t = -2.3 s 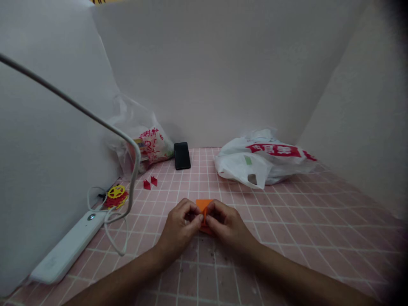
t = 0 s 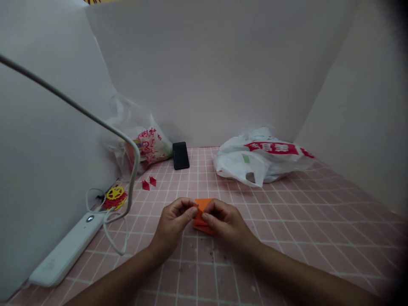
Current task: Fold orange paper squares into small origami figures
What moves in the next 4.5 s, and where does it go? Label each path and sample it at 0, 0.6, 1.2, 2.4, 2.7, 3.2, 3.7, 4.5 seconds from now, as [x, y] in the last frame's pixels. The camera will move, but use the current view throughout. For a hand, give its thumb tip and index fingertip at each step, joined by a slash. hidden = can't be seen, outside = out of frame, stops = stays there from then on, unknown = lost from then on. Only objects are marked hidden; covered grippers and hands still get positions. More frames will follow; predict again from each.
left hand: [198, 208]/[197, 207] [206, 219]/[204, 224] [201, 215]/[201, 219] [199, 213]/[202, 213] [198, 213]/[201, 215] [199, 211]/[198, 216] [204, 215]/[198, 221] [207, 217]/[203, 225]

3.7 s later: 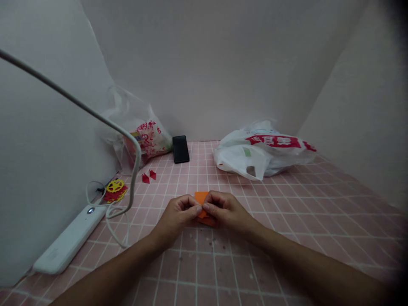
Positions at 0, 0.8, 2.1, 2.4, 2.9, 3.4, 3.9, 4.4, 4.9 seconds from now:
folded orange origami paper: [203, 208] [204, 209] [206, 208] [204, 208] [200, 211] [201, 211] [206, 204] [229, 182] [227, 178]
left hand: [204, 207]/[199, 213] [208, 209]/[203, 216] [208, 212]/[204, 219] [205, 208]/[201, 217] [202, 204]/[196, 211] [201, 203]/[198, 211] [205, 204]/[205, 215] [180, 155]/[173, 148] [189, 146]/[176, 136]
right hand: [202, 205]/[208, 213] [201, 202]/[210, 212] [202, 202]/[211, 212] [201, 203]/[208, 211] [198, 211]/[205, 217] [197, 208]/[204, 219] [204, 197]/[211, 206] [230, 173]/[232, 184] [227, 170]/[229, 180]

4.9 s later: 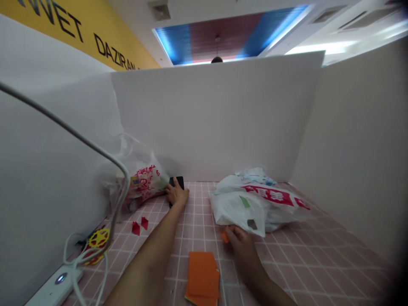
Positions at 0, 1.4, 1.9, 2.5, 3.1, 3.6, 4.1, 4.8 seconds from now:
left hand: [186, 189]/[174, 178] [177, 193]/[177, 187] unknown

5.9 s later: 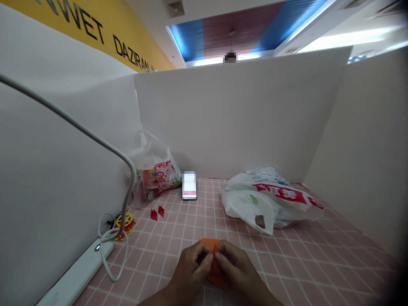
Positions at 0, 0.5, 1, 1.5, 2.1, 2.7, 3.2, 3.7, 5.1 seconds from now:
folded orange origami paper: [214, 253] [205, 245] [211, 257] [213, 262] [212, 268] [210, 267] [215, 268] [214, 266] [212, 255]
left hand: [213, 255]/[211, 264] [202, 240]/[202, 248] [210, 256]/[207, 260] [215, 258]/[209, 269] [217, 268]/[210, 277] [209, 259]/[207, 275] [218, 272]/[213, 283] [216, 273]/[209, 284] [212, 256]/[210, 267]
right hand: [214, 251]/[218, 265] [230, 214]/[235, 227] [207, 253]/[213, 262] [212, 252]/[215, 261] [211, 259]/[219, 273] [213, 260]/[221, 281] [214, 265]/[224, 286] [214, 263]/[223, 283] [212, 255]/[214, 258]

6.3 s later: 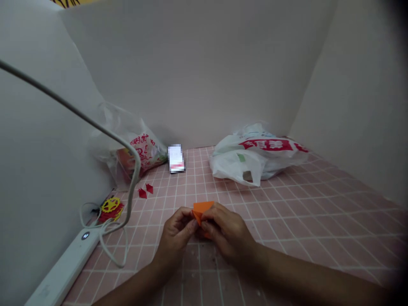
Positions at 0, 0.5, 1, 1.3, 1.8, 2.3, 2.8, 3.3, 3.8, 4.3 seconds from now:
right hand: [206, 222]/[203, 228] [201, 224]/[200, 225] [201, 226]/[202, 227] [204, 227]/[193, 227] [206, 223]/[193, 212] [205, 220]/[200, 225] [204, 221]/[197, 225] [204, 222]/[200, 230] stops

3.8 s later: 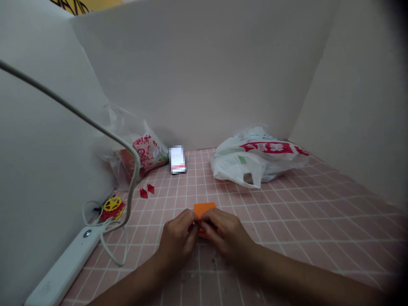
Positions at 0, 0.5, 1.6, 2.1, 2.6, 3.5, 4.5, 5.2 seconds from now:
folded orange origami paper: [199, 222] [200, 222] [200, 224] [200, 223] [202, 222] [200, 212] [196, 216] [200, 227]
left hand: [196, 224]/[200, 229] [196, 223]/[200, 227] [200, 228]/[202, 232] [200, 226]/[201, 231] [200, 224]/[201, 229] [196, 215]/[195, 217] [198, 216]/[196, 215] [200, 220]/[197, 216]
right hand: [204, 222]/[202, 231] [205, 221]/[202, 229] [207, 223]/[203, 229] [205, 220]/[203, 226] [206, 220]/[202, 225] [215, 212]/[209, 215] [202, 231]/[196, 233] [197, 221]/[203, 222]

